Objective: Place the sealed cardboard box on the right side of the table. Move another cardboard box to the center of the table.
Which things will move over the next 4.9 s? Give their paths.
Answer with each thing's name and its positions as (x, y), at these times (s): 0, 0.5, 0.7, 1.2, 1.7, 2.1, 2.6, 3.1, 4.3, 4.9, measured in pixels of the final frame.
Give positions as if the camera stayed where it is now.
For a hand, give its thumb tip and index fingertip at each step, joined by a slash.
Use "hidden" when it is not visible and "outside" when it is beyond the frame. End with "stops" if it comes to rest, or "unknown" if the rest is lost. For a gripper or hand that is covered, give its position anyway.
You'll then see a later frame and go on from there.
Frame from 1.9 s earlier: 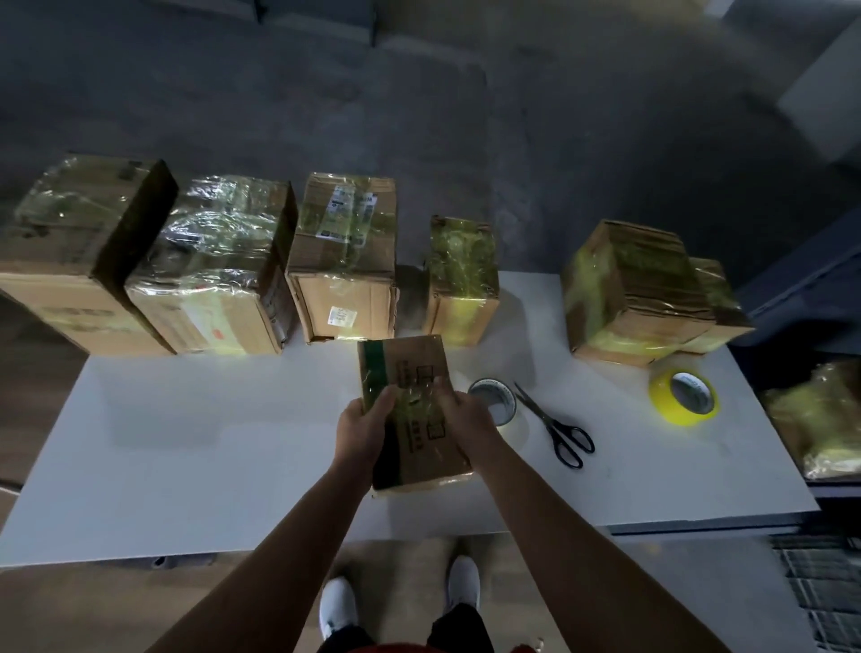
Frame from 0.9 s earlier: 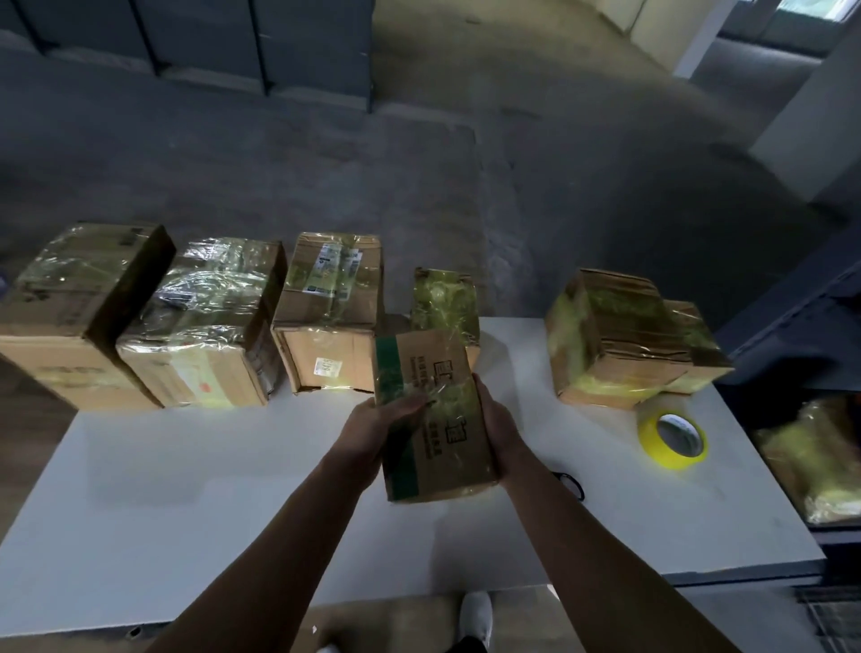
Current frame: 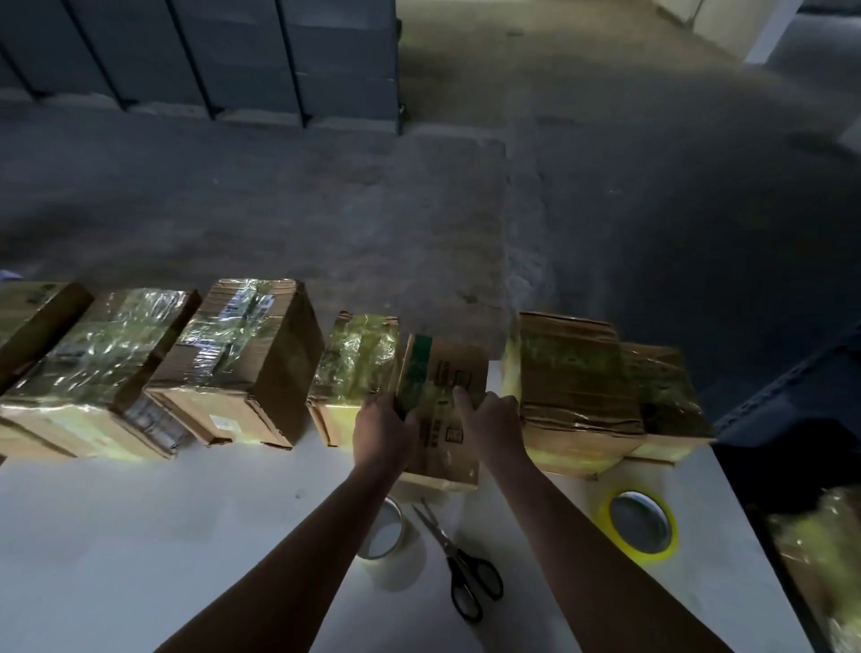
small cardboard box with green stripe: (441, 408) (462, 388) (455, 383) (458, 389) stops
narrow cardboard box wrapped in yellowish tape: (354, 377) (354, 377) (354, 377) (353, 369) (341, 426) (321, 471) (293, 543) (266, 546) (271, 536) (268, 528)
left hand: (414, 407)/(404, 404) (450, 401)/(450, 372) (442, 408)/(453, 404) (340, 373)/(327, 352) (340, 417)/(299, 400) (322, 450)/(290, 447) (285, 537)/(248, 515) (268, 523)/(239, 484) (240, 573)/(238, 534) (238, 550)/(233, 512)
right hand: (461, 386)/(482, 402) (451, 398)/(497, 366) (443, 411)/(456, 391) (364, 362)/(366, 373) (350, 409)/(379, 418) (348, 467)/(340, 447) (318, 524)/(328, 553) (275, 502)/(289, 485) (288, 512)/(298, 534) (244, 519)/(310, 479)

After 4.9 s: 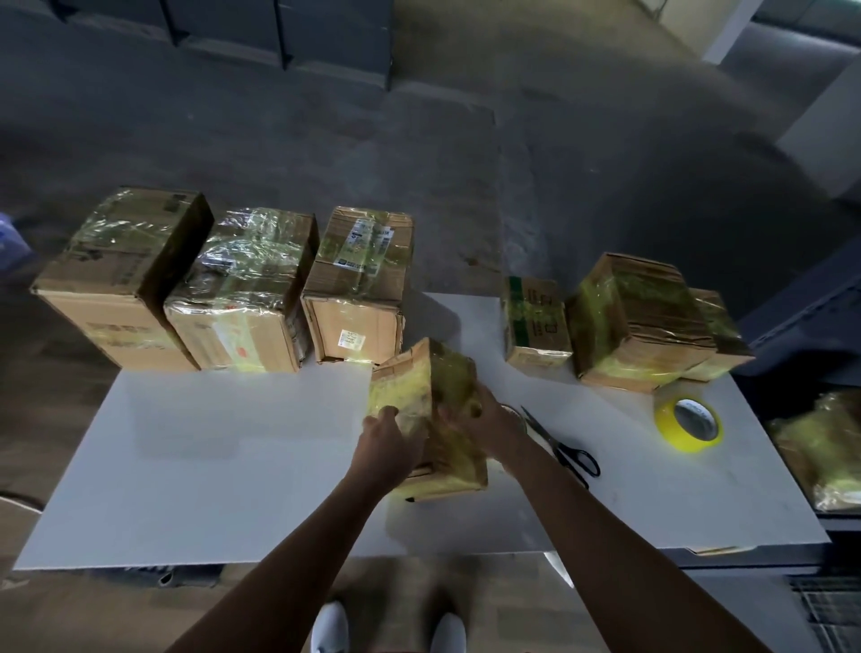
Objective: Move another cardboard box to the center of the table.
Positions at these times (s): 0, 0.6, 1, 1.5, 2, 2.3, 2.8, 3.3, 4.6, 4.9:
narrow cardboard box wrapped in yellowish tape: (428, 420) (424, 424) (417, 416) (408, 414) (411, 420) (417, 428) (432, 422) stops
roll of clear tape: (509, 423) (509, 423) (509, 423) (509, 423) (509, 423) (509, 423) hidden hidden (506, 435) (525, 385)
left hand: (423, 431)/(402, 405) (401, 429)/(400, 447) (385, 429)/(392, 440) (424, 419)/(390, 423) (381, 429)/(382, 437) (401, 446)/(396, 458) (414, 433)/(403, 443) (438, 461)/(427, 425) (463, 483)/(440, 441) (469, 405)/(469, 413)
right hand: (435, 403)/(462, 379) (449, 411)/(452, 403) (454, 401)/(447, 389) (434, 422)/(454, 395) (434, 427)/(456, 406) (440, 423)/(461, 396) (470, 413)/(476, 399) (478, 400)/(474, 399) (495, 451)/(492, 446) (517, 408)/(524, 412)

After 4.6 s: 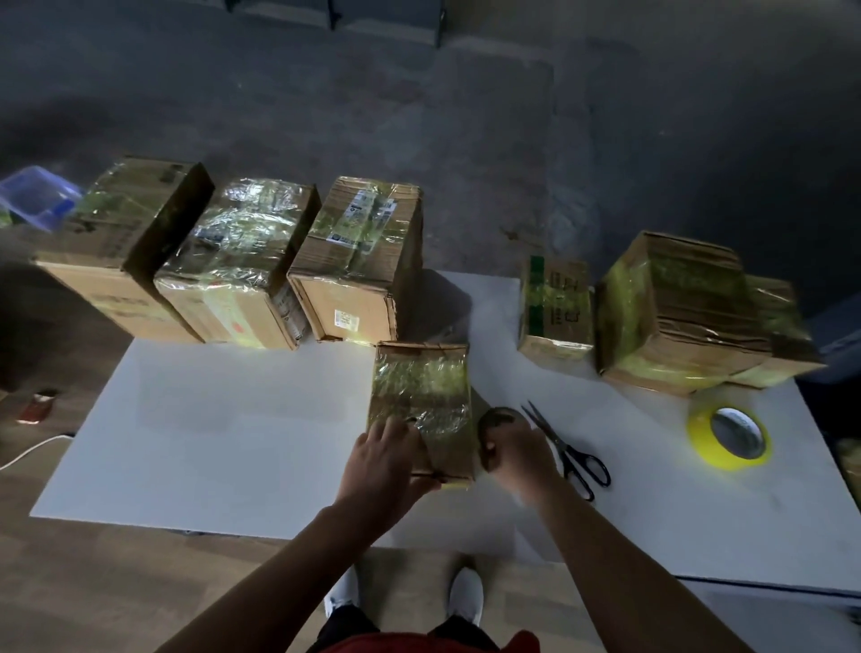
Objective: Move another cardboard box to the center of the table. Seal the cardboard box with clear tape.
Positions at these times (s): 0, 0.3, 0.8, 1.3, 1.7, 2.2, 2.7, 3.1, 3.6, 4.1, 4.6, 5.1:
roll of clear tape: (502, 432) (522, 382) (452, 352) (425, 355) (433, 362) (438, 373) (438, 386) (442, 395) (439, 401) (441, 404) (421, 360) (421, 385)
left hand: (440, 483)/(422, 435) (451, 401)/(451, 409) (443, 360)/(441, 375) (414, 384)/(419, 374) (420, 388)/(420, 375) (422, 372)/(403, 317) (408, 365)/(420, 347) (409, 369)/(421, 357) (404, 365)/(411, 368) (406, 371)/(404, 375) (383, 344)/(383, 348) (378, 372)/(378, 383)
right hand: (488, 449)/(488, 442) (512, 406)/(519, 412) (441, 383)/(454, 381) (444, 348)/(450, 348) (446, 358)/(458, 339) (447, 355)/(455, 335) (440, 354)/(444, 354) (439, 370)/(440, 371) (435, 376)/(441, 375) (437, 390)/(445, 394) (443, 332)/(439, 338) (428, 347)/(444, 382)

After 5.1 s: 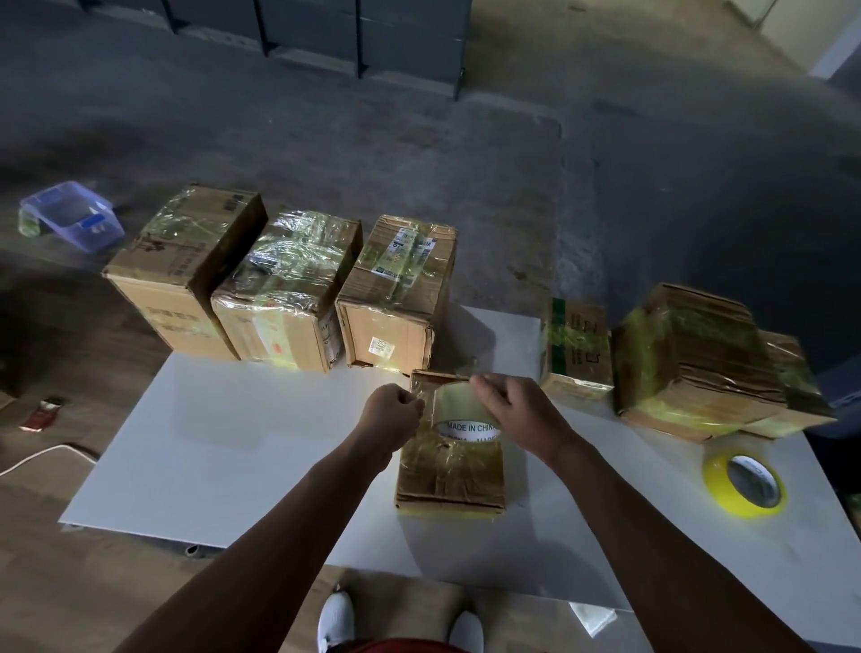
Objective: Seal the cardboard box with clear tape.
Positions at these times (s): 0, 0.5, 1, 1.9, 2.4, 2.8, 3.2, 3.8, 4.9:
roll of clear tape: (467, 413) (464, 438) (450, 438) (447, 437) (449, 438) (489, 437) (484, 437) (494, 441) (530, 466)
left hand: (419, 399)/(419, 410) (379, 436)/(384, 444) (388, 427)/(386, 445) (393, 430)/(394, 444) (416, 425)/(402, 433) (410, 424)/(397, 424) (460, 478)/(439, 426) (496, 510)/(464, 433) (480, 514)/(511, 451)
right hand: (473, 379)/(489, 412) (444, 397)/(473, 428) (422, 397)/(449, 431) (425, 394)/(451, 429) (447, 411)/(456, 434) (477, 402)/(505, 429) (478, 409)/(494, 433) (486, 408)/(508, 436) (523, 434)/(541, 468)

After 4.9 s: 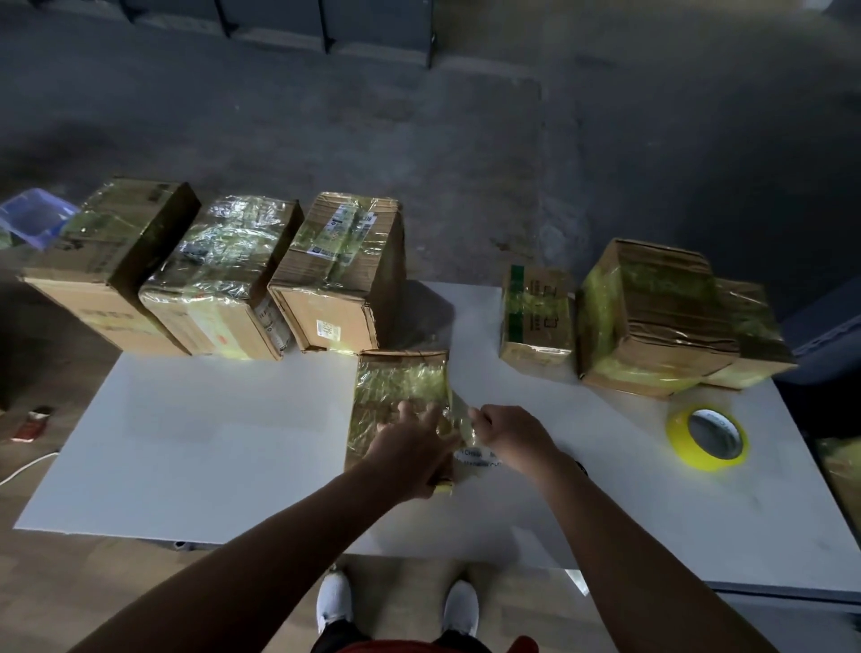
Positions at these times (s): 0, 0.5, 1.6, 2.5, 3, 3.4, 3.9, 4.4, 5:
narrow cardboard box wrapped in yellowish tape: (400, 420) (421, 402) (398, 397) (399, 397) (391, 401) (375, 409) (380, 407) (385, 408) (392, 407)
roll of clear tape: (478, 436) (451, 388) (462, 393) (466, 422) (457, 404) (431, 400) (397, 410) (438, 404) (468, 410)
left hand: (428, 488)/(458, 424) (423, 474)/(415, 410) (424, 466)/(410, 376) (435, 448)/(456, 382) (416, 463)/(429, 399) (374, 483)/(379, 418) (372, 497)/(362, 406) (390, 469)/(381, 398) (397, 486)/(397, 411)
right hand: (470, 406)/(489, 438) (455, 350)/(473, 380) (453, 363)/(484, 386) (460, 398)/(473, 415) (456, 371)/(486, 397) (406, 375)/(442, 393) (384, 387)/(397, 405) (408, 381)/(439, 398) (449, 389)/(486, 404)

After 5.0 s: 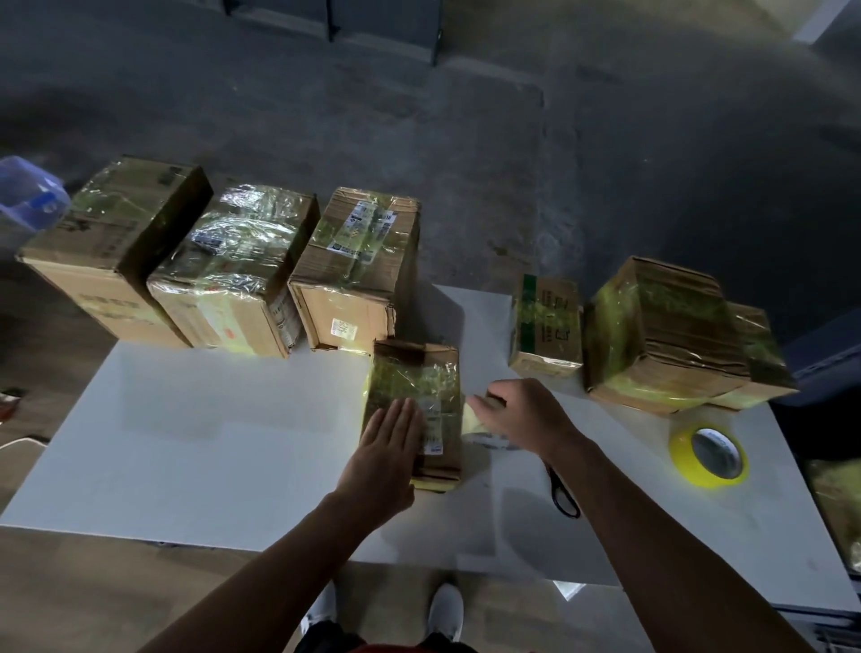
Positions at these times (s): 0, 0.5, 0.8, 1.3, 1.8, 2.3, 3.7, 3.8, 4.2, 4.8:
narrow cardboard box wrapped in yellowish tape: (413, 415) (415, 414) (416, 414) (416, 414) (429, 408) (411, 407) (393, 415) stops
roll of clear tape: (490, 421) (506, 436) (488, 440) (490, 444) (502, 409) (460, 404) (467, 439) (466, 440) (461, 416) (422, 418)
left hand: (411, 494)/(413, 417) (419, 486)/(436, 415) (434, 466)/(459, 411) (453, 477)/(492, 420) (434, 488)/(449, 426) (406, 479)/(416, 420) (404, 481)/(442, 409) (403, 479)/(446, 409) (404, 490)/(424, 413) (373, 507)/(371, 429)
right hand: (470, 399)/(508, 416) (487, 421)/(513, 431) (471, 419)/(488, 431) (479, 413)/(490, 437) (496, 374)/(518, 403) (452, 368)/(478, 397) (451, 413)/(481, 435) (453, 413)/(480, 438) (453, 392)/(478, 416) (409, 380)/(438, 409)

